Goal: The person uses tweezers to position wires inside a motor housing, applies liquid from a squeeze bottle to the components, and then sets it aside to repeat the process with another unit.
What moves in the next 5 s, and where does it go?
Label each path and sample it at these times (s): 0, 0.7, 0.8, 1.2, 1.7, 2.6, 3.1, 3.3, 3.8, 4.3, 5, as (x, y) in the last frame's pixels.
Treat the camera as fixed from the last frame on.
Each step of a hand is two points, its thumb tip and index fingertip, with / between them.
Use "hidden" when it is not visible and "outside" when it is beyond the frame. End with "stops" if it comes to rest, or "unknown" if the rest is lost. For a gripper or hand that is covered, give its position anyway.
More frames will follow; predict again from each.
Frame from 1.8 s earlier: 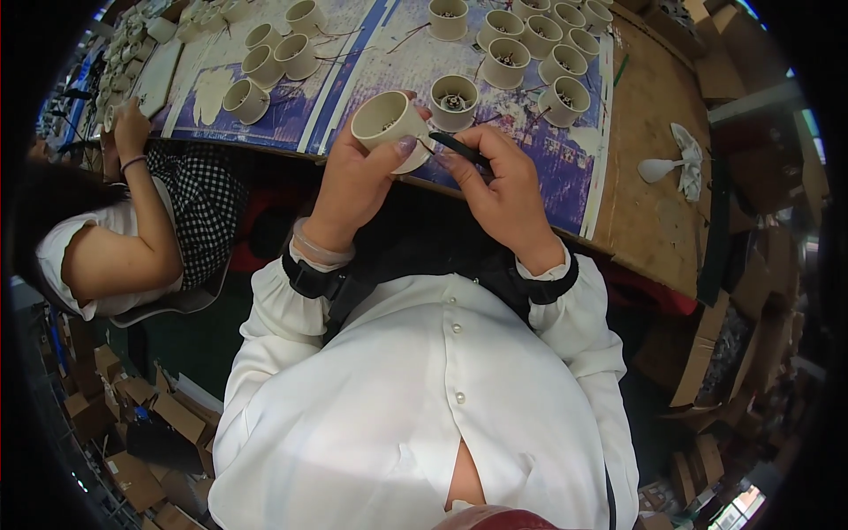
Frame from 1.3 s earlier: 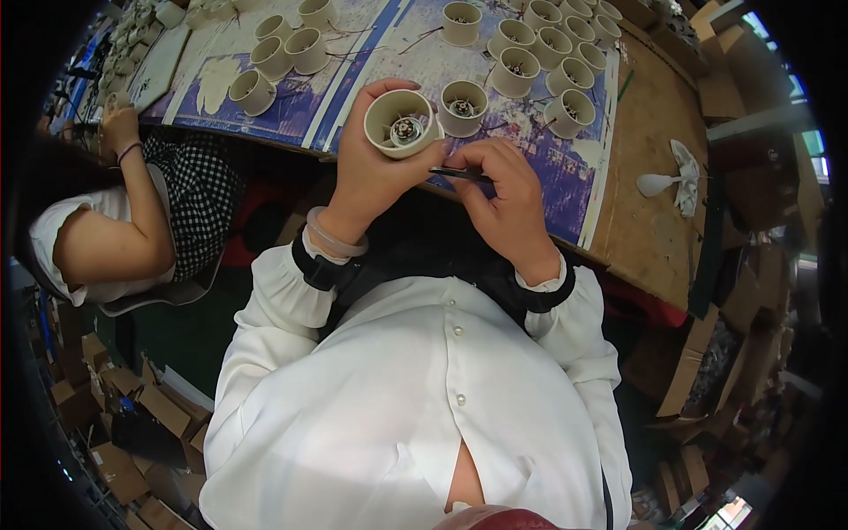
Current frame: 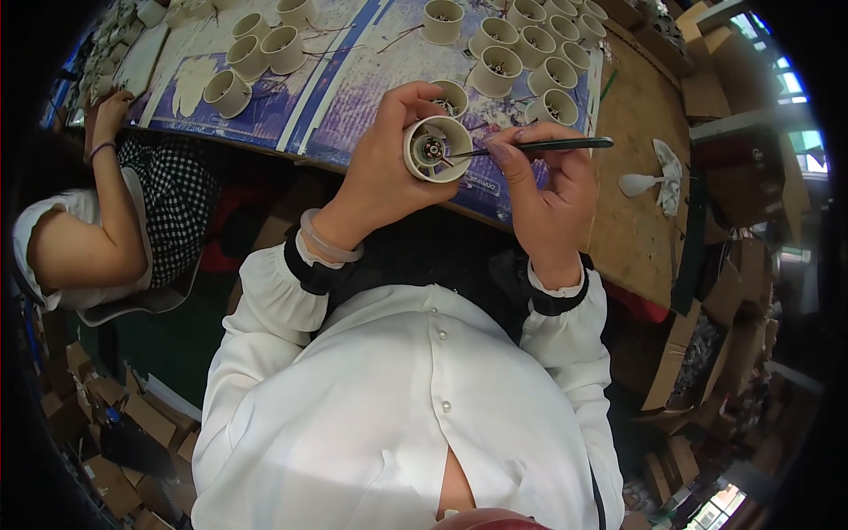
cream cylindrical motor housing: (439, 148) (439, 150) (438, 148) (436, 150) (436, 154) (436, 149) (436, 156) (437, 155) (438, 156) (433, 158) (405, 126)
dark green tweezers: (533, 147) (520, 144) (523, 148) (515, 153) (515, 147) (528, 157) (518, 152) (516, 150) (523, 152) (497, 154) (537, 68)
left hand: (457, 179)/(435, 93) (459, 178)/(440, 96) (459, 177)/(438, 96) (457, 177)/(437, 100) (456, 180)/(437, 106) (458, 175)/(437, 107) (456, 180)/(441, 112) (457, 181)/(441, 113) (457, 183)/(443, 115) (454, 184)/(438, 119) (423, 149)/(397, 102)
right hand: (497, 149)/(519, 134) (487, 149)/(504, 134) (486, 150)/(503, 137) (472, 152)/(491, 143) (475, 152)/(492, 141) (479, 157)/(496, 146) (481, 150)/(496, 140) (477, 151)/(494, 140) (476, 154)/(492, 143) (465, 158)/(478, 148) (533, 73)/(542, 78)

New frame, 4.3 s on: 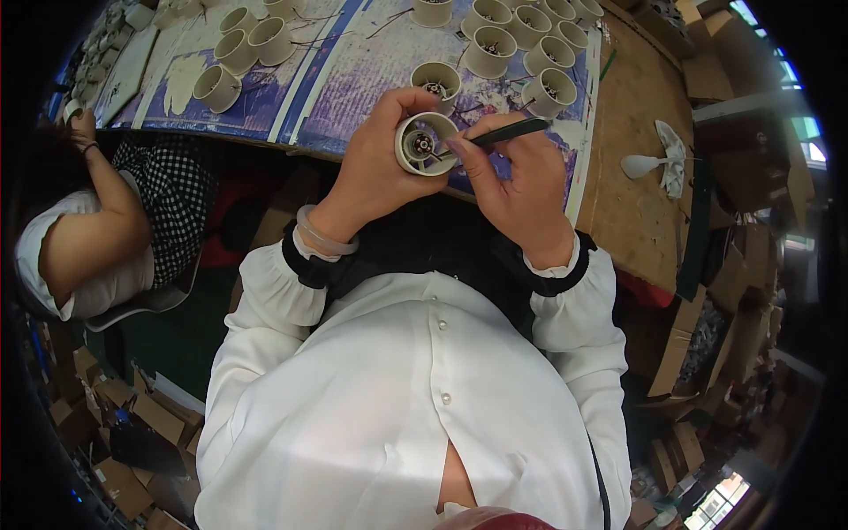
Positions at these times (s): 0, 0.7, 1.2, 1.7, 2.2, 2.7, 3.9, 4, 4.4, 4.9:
cream cylindrical motor housing: (428, 143) (399, 112) (403, 113) hidden hidden hidden hidden hidden hidden hidden
cream cylindrical motor housing: (490, 50) (490, 50) (512, 42) (439, 91) (413, 90) (416, 99) (429, 102) (425, 103) (425, 112) (445, 127)
dark green tweezers: (493, 136) (533, 48) (558, 36) (587, 104) (528, 146) (494, 153) (512, 176) (503, 180) (590, 186) (546, 145)
left hand: (450, 169)/(431, 104) (419, 135)/(390, 88) (398, 116)/(357, 70) (426, 97)/(430, 51) (390, 79)/(442, 66) (426, 101)/(446, 75) (435, 112)/(446, 79) (444, 129)/(446, 87) (455, 141)/(434, 71) (464, 162)/(454, 90)
right hand: (459, 142)/(473, 131) (529, 53)/(539, 59) (540, 45)/(532, 49) (568, 101)/(522, 107) (517, 146)/(501, 141) (481, 163)/(473, 155) (475, 172)/(483, 187) (474, 176)/(484, 190) (543, 168)/(532, 151) (514, 146)/(518, 126)

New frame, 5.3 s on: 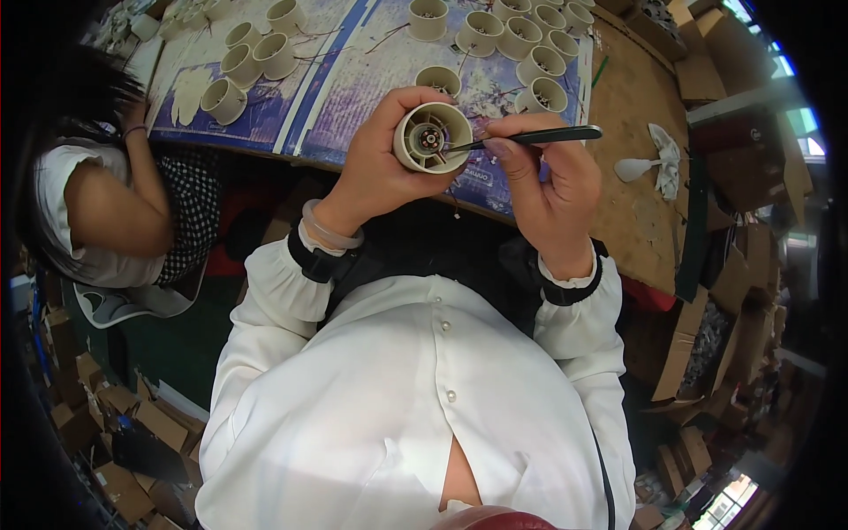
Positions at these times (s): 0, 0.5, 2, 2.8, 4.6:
dark green tweezers: (523, 139) (523, 137) (521, 152) (524, 159) (519, 169)
right hand: (493, 141)/(495, 126) (493, 139)/(494, 125) (482, 152)/(485, 140) (486, 154)/(485, 144) (486, 162)/(488, 152)

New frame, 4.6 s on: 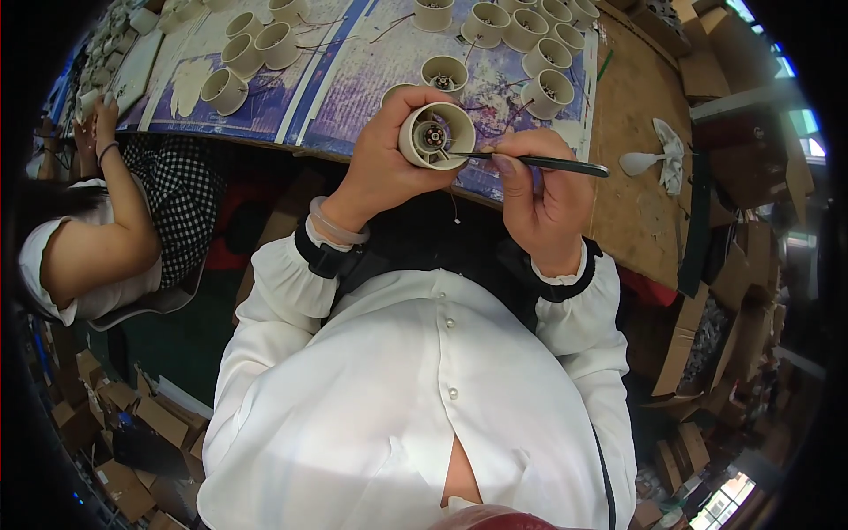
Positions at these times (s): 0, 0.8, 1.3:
cream cylindrical motor housing: (439, 136) (441, 149) (500, 168)
dark green tweezers: (530, 160) (545, 158) (580, 111)
left hand: (458, 170)/(448, 105) (459, 180)/(451, 113) (494, 195)/(516, 134)
right hand: (496, 153)/(498, 143) (524, 149)/(517, 140) (569, 117)/(565, 110)

